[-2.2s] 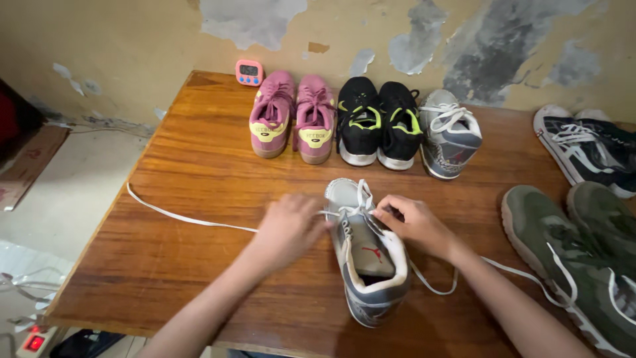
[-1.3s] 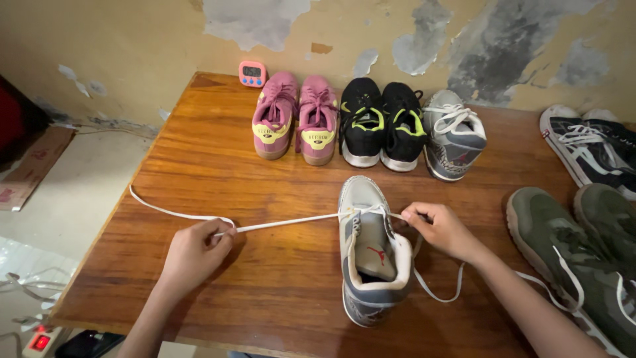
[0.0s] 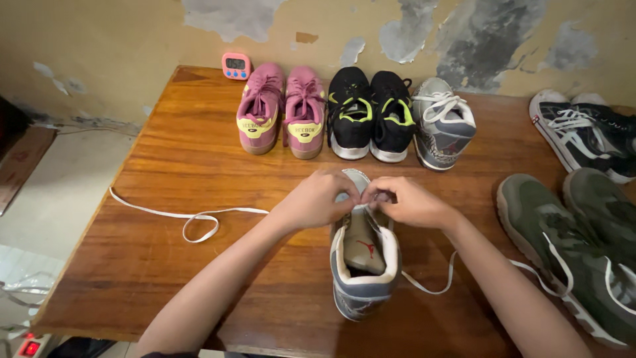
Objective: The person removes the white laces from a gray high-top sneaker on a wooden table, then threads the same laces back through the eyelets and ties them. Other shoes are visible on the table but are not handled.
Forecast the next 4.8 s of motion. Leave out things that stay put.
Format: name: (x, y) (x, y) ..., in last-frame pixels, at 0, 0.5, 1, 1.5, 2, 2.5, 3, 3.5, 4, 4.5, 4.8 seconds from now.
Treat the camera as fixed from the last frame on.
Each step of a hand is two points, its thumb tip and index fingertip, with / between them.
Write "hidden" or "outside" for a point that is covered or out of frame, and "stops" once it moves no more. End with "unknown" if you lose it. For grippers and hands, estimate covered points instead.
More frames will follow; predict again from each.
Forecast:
white shoelace: (356, 206) (352, 206) (350, 207) (350, 204) (347, 207) (360, 206) (363, 209) (363, 204) (383, 212) (384, 217) (386, 217)
left hand: (352, 202)/(353, 199) (328, 214)/(331, 210) (311, 220)/(309, 217) (173, 198)/(156, 183) (316, 167)/(321, 160) (362, 211)/(362, 203) (366, 221)/(361, 209) (372, 210)/(364, 198) (348, 170)/(350, 192) (343, 171)/(347, 194) (340, 171)/(347, 193)
right hand: (372, 205)/(362, 202) (383, 211)/(384, 220) (390, 218)/(391, 226) (447, 200)/(454, 190) (363, 221)/(381, 218) (380, 218)/(373, 219) (379, 216)/(371, 218) (380, 210)/(378, 212) (615, 222)/(597, 229) (557, 244)/(545, 247) (545, 266)/(540, 266)

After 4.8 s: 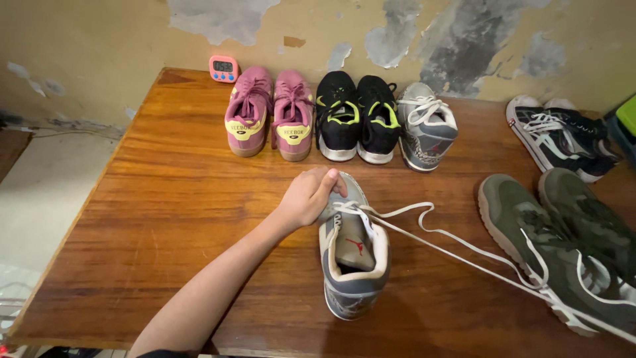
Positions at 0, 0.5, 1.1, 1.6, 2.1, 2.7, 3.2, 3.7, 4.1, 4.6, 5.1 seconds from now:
white shoelace: (378, 217) (375, 213) (378, 214) (372, 212) (385, 217) (377, 210) (363, 206) (359, 211) (352, 210) (340, 212) (334, 210)
left hand: (334, 170)/(340, 193) (338, 179)/(342, 196) (339, 180)/(344, 195) (355, 179)/(361, 160) (347, 186)/(351, 188) (364, 189)/(365, 184) (348, 224)/(332, 199) (327, 215)/(330, 200) (328, 213)/(332, 200) (281, 175)/(281, 183) (79, 132)/(78, 129)
right hand: (530, 260)/(525, 260) (475, 277)/(465, 269) (446, 201)/(447, 190) (403, 159)/(385, 173) (460, 136)/(449, 155) (371, 197)/(364, 181) (358, 208)/(357, 201) (346, 216)/(346, 212) (341, 215)/(343, 211) (358, 225)/(353, 201) (368, 215)/(371, 210)

